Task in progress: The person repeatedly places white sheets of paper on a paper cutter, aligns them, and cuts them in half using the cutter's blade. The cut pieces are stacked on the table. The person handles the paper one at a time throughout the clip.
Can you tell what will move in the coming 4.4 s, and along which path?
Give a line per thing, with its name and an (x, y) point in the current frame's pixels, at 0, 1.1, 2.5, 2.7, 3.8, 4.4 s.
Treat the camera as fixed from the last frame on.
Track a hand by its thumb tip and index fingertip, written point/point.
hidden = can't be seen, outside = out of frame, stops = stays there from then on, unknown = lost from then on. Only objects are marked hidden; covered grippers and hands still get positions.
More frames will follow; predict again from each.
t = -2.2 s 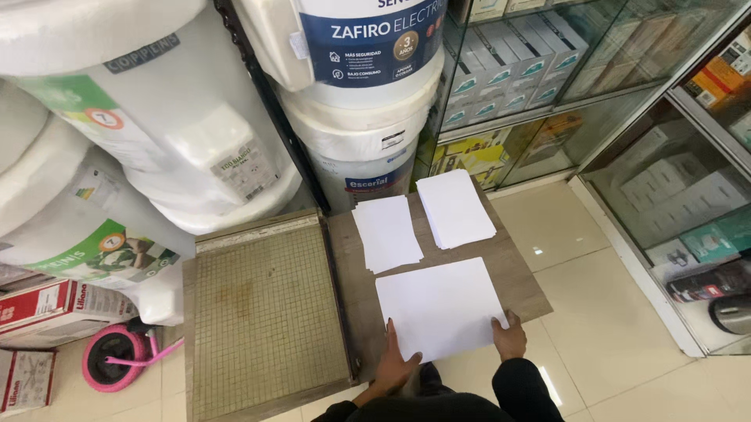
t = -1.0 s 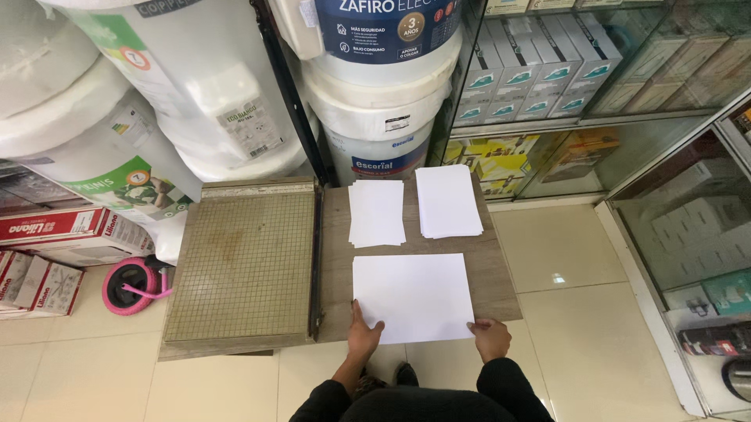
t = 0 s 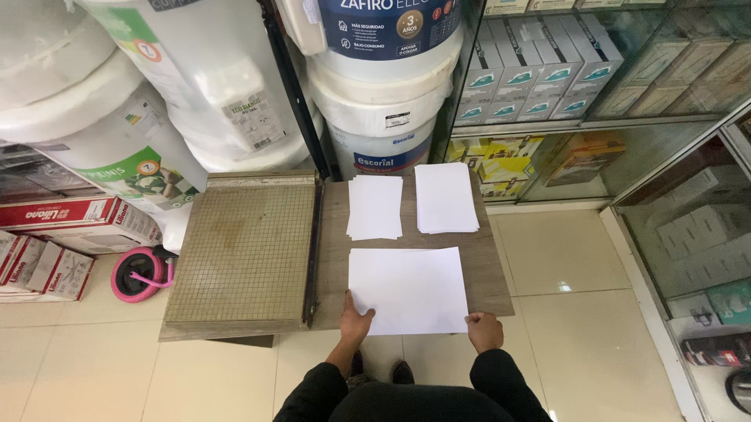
white paper sheet: (407, 291) (402, 267) (253, 228) (262, 228) (316, 217) (315, 215)
left hand: (375, 306)/(346, 285) (344, 279)/(345, 284) (199, 231)/(201, 230) (211, 230)/(214, 229) (258, 245)/(263, 209) (259, 243)/(264, 209)
right hand: (467, 318)/(467, 318) (467, 295)/(468, 290) (322, 239)/(329, 239) (317, 240)/(328, 238) (368, 229)/(373, 225) (374, 225)/(378, 222)

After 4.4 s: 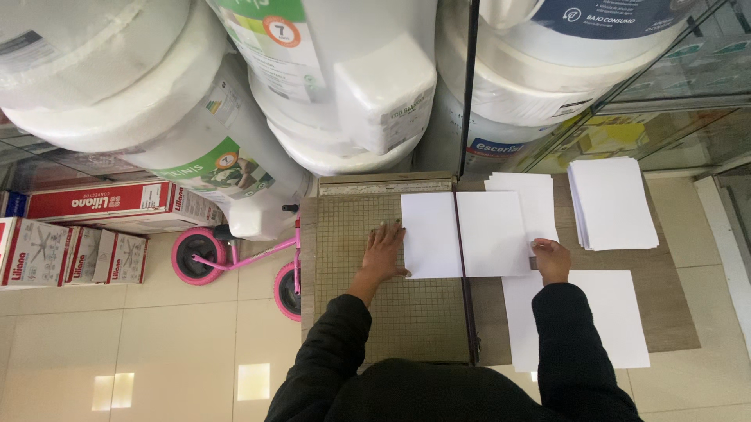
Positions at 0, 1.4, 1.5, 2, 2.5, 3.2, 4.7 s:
white paper sheet: (465, 234) (469, 227) (469, 228) (476, 232) (469, 234) (444, 234) (439, 228)
black paper cutter blade arm: (469, 80) (480, 24) (482, 25) (516, 162) (498, 302) (486, 308) (478, 16)
right hand: (534, 244)/(536, 239) outside outside (565, 95)/(581, 118) (509, 396)/(520, 389) (496, 413)/(507, 409) (482, 41)/(476, 37)

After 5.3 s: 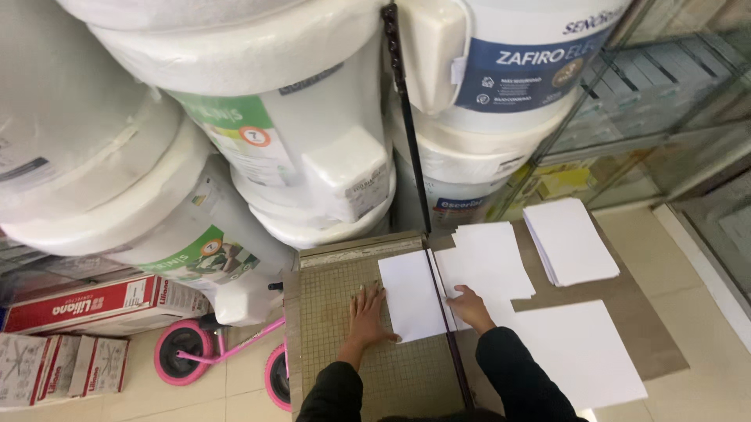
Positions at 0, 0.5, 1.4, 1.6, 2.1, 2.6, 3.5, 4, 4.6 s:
white paper sheet: (414, 295) (452, 302) (467, 292) (480, 292) (494, 276) (492, 269) (489, 263) hidden hidden
thin stack of white half sheets: (495, 254) (495, 254) (495, 254) (495, 254) (499, 252) (497, 255) (492, 254) (506, 261) (521, 240)
left hand: (402, 340)/(384, 289) (419, 348)/(408, 313) (485, 342)/(461, 306) (495, 332)/(467, 299) (497, 319)/(465, 273) (492, 274)/(459, 243) (476, 241)/(435, 224) (490, 246)/(477, 237) (508, 247)/(496, 223)
right hand: (444, 296)/(454, 287) (475, 321)/(481, 318) (488, 308)/(505, 302) (498, 299)/(515, 295) (506, 275)/(524, 257) (508, 303)/(514, 263) (499, 292)/(511, 261) (506, 268)/(532, 245) (521, 248)/(523, 236)

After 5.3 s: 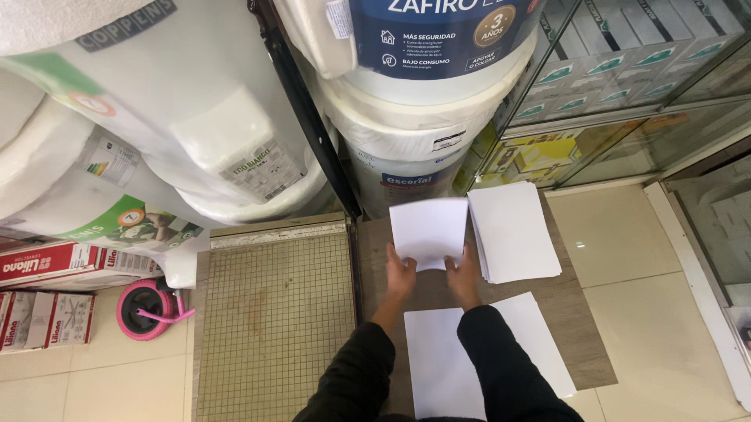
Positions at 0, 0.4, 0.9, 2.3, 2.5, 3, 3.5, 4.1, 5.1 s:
white paper sheet: (485, 356) (485, 356) (463, 360) (465, 358) (465, 355) (469, 352) (468, 345) (471, 344) (497, 346)
left hand: (413, 256)/(390, 240) (411, 276)/(395, 251) (399, 314)/(368, 288) (418, 375)/(392, 353) (412, 373)/(389, 354) (442, 400)/(395, 349) (427, 406)/(407, 362) (432, 405)/(412, 364) (424, 382)/(408, 363)
right hand: (447, 257)/(456, 240) (446, 271)/(461, 248) (505, 289)/(520, 288) (530, 367)/(536, 363) (531, 366)/(537, 362) (533, 362)/(542, 362) (534, 369)/(550, 365) (540, 380)/(548, 375) (575, 397)/(570, 394)

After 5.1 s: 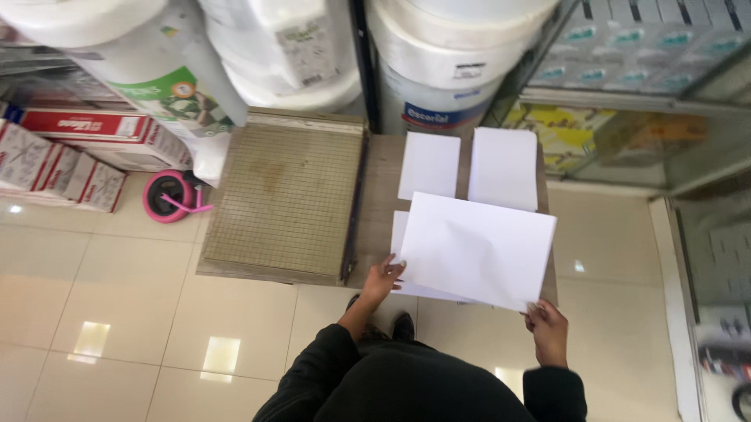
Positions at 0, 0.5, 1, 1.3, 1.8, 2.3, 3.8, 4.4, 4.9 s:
white paper sheet: (474, 251) (418, 214) (303, 183) (272, 176) (288, 160) (311, 169) (332, 163) (336, 160) (340, 160)
left hand: (405, 263)/(394, 254) (348, 248)/(346, 240) (246, 222)/(252, 218) (217, 205)/(221, 203) (243, 181)/(242, 181) (267, 198)/(258, 176) (263, 193)/(263, 182) stops
right hand: (528, 304)/(525, 301) (476, 258)/(486, 245) (360, 220)/(369, 215) (340, 219)/(350, 213) (310, 204)/(316, 193) (282, 209)/(286, 188) (285, 209)/(291, 184) (287, 204)/(301, 182) (286, 205)/(304, 182)

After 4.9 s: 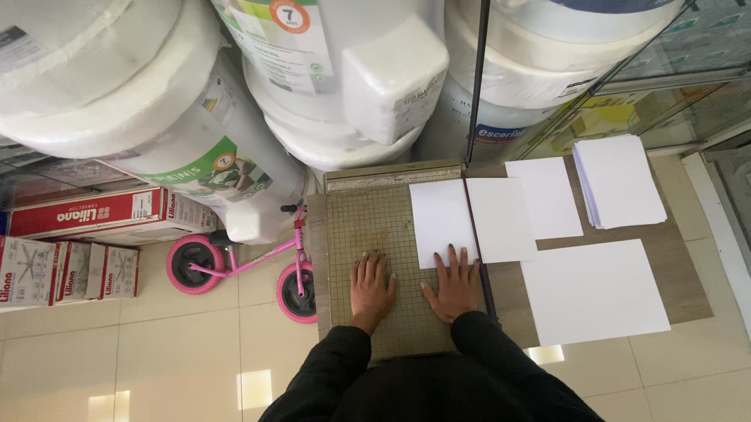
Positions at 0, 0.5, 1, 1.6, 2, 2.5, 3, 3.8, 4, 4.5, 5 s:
left hand: (394, 276)/(385, 260) (394, 276)/(384, 261) (395, 276)/(385, 260) (394, 277)/(385, 261) (439, 249)/(441, 232) (451, 248)/(458, 211) (451, 248)/(458, 210) (450, 248)/(457, 211) (450, 247)/(458, 211) (446, 242)/(457, 203) (451, 244)/(449, 202)

